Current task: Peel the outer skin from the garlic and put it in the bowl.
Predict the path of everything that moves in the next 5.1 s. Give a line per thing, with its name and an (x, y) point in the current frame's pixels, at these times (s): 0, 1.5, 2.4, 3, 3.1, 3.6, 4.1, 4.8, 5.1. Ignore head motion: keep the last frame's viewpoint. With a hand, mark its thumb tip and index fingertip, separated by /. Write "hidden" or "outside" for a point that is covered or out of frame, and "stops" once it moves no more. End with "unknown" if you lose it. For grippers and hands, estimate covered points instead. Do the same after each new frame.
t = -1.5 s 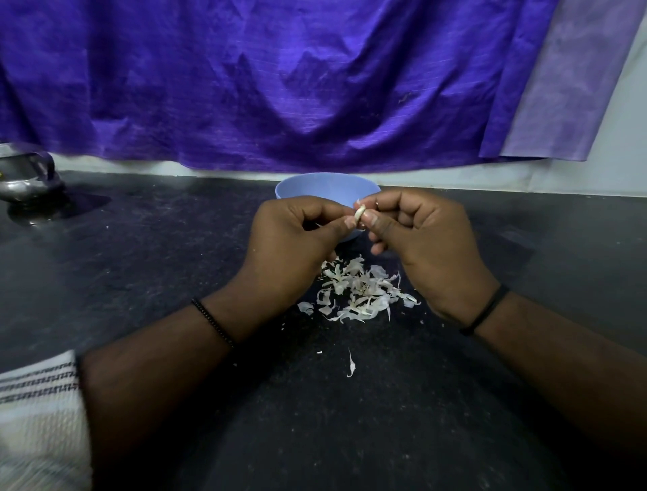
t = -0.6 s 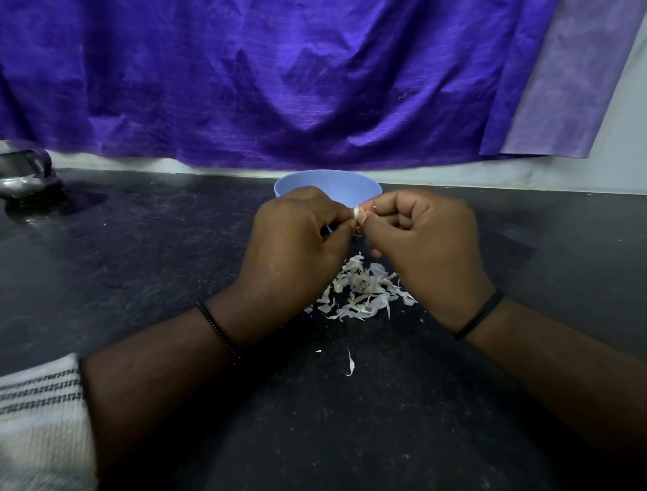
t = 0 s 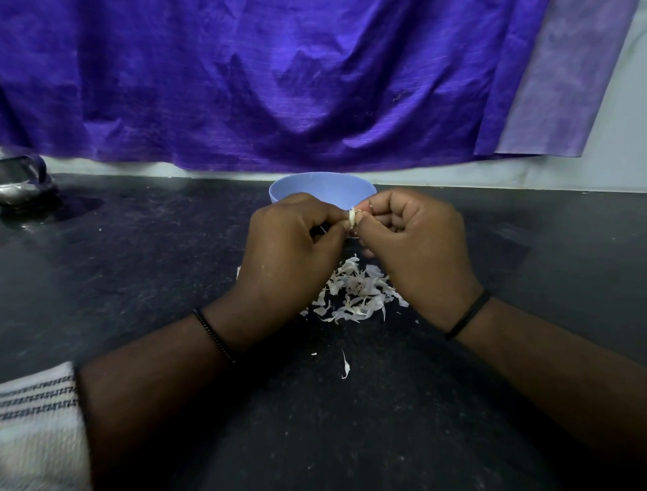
left hand: (343, 221)/(354, 218) (344, 220)/(350, 220) (342, 223)/(347, 233) (337, 210)/(340, 223) (337, 212)/(340, 223) (335, 216)/(342, 223) (340, 226)/(351, 224) (341, 224)/(344, 230) (341, 233)/(353, 229)
right hand: (358, 211)/(353, 214) (353, 217)/(353, 222) (357, 221)/(354, 225) (352, 220)/(355, 230) (352, 228)/(359, 221) (350, 222)/(354, 220) (357, 218)/(357, 215) (354, 229)/(351, 215) (352, 225)/(351, 221)

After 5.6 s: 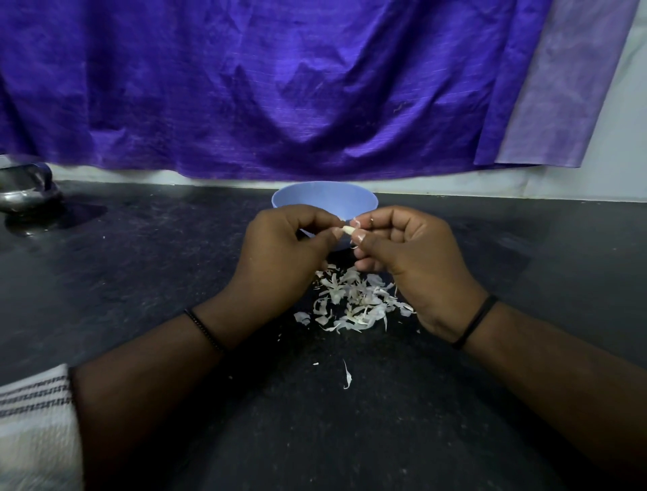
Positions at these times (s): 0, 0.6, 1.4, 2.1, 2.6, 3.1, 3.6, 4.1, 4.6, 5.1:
left hand: (337, 230)/(344, 227) (334, 240)/(342, 245) (339, 237)/(344, 244) (340, 240)/(343, 246) (338, 225)/(341, 233) (339, 232)/(345, 236) (336, 236)/(343, 242) (337, 234)/(341, 244) (338, 235)/(342, 247) (339, 236)/(345, 249)
right hand: (355, 238)/(354, 228) (351, 243)/(349, 234) (355, 237)/(345, 236) (354, 241)/(343, 238) (353, 242)/(345, 245) (353, 243)/(346, 248) (353, 243)/(348, 247) (358, 236)/(349, 247) (353, 239)/(347, 236) (354, 240)/(345, 234)

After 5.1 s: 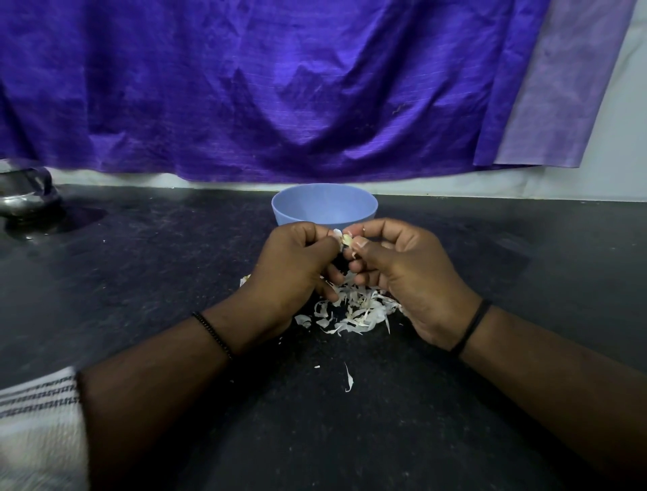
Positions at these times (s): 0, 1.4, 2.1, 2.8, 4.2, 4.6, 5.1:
small garlic clove: (347, 240) (357, 236) (353, 242) (353, 239) (363, 224) (357, 228) (348, 231)
left hand: (339, 239)/(345, 252) (352, 238)/(351, 228) (347, 247)/(345, 240) (343, 241)/(342, 239) (332, 230)/(332, 227) (327, 220)/(336, 213) (344, 232)/(346, 234)
right hand: (354, 243)/(345, 237) (360, 230)/(350, 229) (352, 237)/(348, 240) (354, 232)/(348, 232) (369, 228)/(360, 215) (357, 238)/(357, 218) (353, 244)/(348, 227)

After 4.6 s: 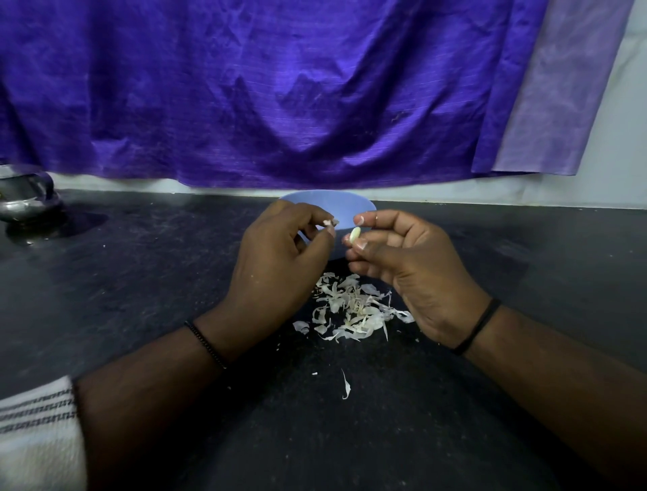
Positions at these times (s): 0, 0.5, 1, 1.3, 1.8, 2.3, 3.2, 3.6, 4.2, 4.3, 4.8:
small garlic clove: (355, 235) (346, 238) (343, 247) (344, 241) (344, 241) (353, 237) (341, 244) (349, 247) (352, 247) (351, 248) (350, 252)
left hand: (326, 226)/(334, 220) (342, 239)/(344, 240) (337, 245)/(338, 253) (340, 238)/(343, 245) (335, 245)/(340, 251) (325, 252)/(322, 242) (331, 243)/(337, 256) (338, 242)/(338, 258) (345, 250)/(345, 257) (347, 252)/(344, 259) (344, 253)/(341, 263)
right hand: (355, 245)/(355, 224) (351, 251)/(347, 234) (347, 253)/(342, 241) (352, 247)/(345, 234) (350, 252)/(343, 237) (359, 245)/(350, 233) (351, 254)/(344, 240) (352, 254)/(347, 237) (354, 254)/(354, 246) stops

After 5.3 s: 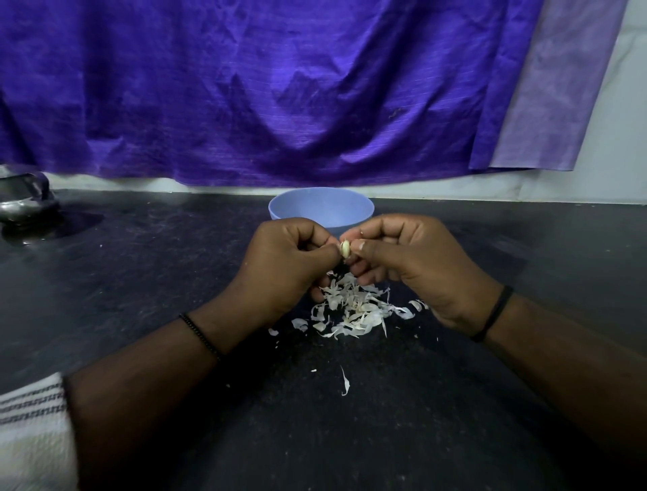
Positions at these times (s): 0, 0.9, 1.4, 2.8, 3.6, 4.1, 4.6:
left hand: (338, 249)/(337, 257) (346, 249)/(344, 247) (340, 246)/(343, 250) (320, 257)/(308, 278) (323, 274)/(307, 271) (322, 275)/(324, 272) (321, 288)/(301, 286)
right hand: (352, 251)/(345, 244) (359, 241)/(358, 234) (356, 249)/(354, 242) (346, 173)/(340, 171) (350, 300)/(355, 282) (360, 271)/(349, 267) (374, 318)/(375, 310)

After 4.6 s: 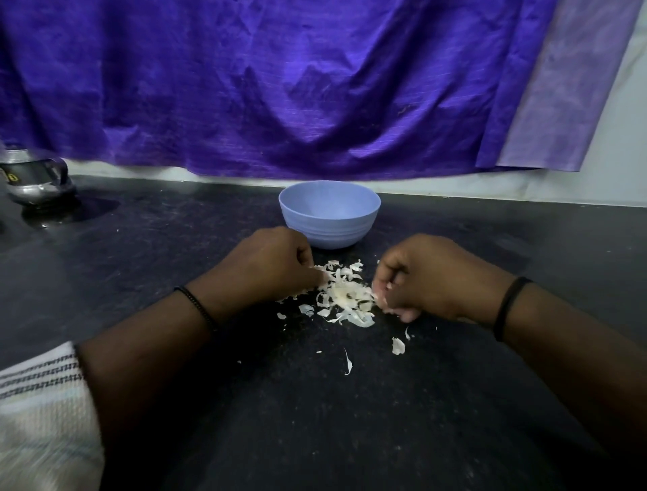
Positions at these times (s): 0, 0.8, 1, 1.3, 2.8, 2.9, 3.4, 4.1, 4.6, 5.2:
pile of papery garlic skins: (348, 296) (345, 300) (341, 297) (339, 305) (354, 305) (362, 304) (359, 303) (363, 313) (362, 306) (373, 315)
left hand: (327, 277)/(308, 275) (329, 280)/(334, 279) (328, 267)/(338, 269) (335, 277)/(328, 272) (315, 250)/(319, 255) (319, 258)/(320, 260) (337, 303)/(339, 287) (332, 279)/(343, 273) (343, 285)/(343, 278) (354, 276)/(360, 271)
right hand: (377, 307)/(378, 299) (357, 281)/(354, 278) (352, 266)/(359, 271) (355, 291)/(354, 283) (338, 288)/(322, 282) (346, 279)/(338, 271) (357, 306)/(356, 295) (360, 312)/(353, 286) (376, 278)/(347, 279) (362, 303)/(359, 286)

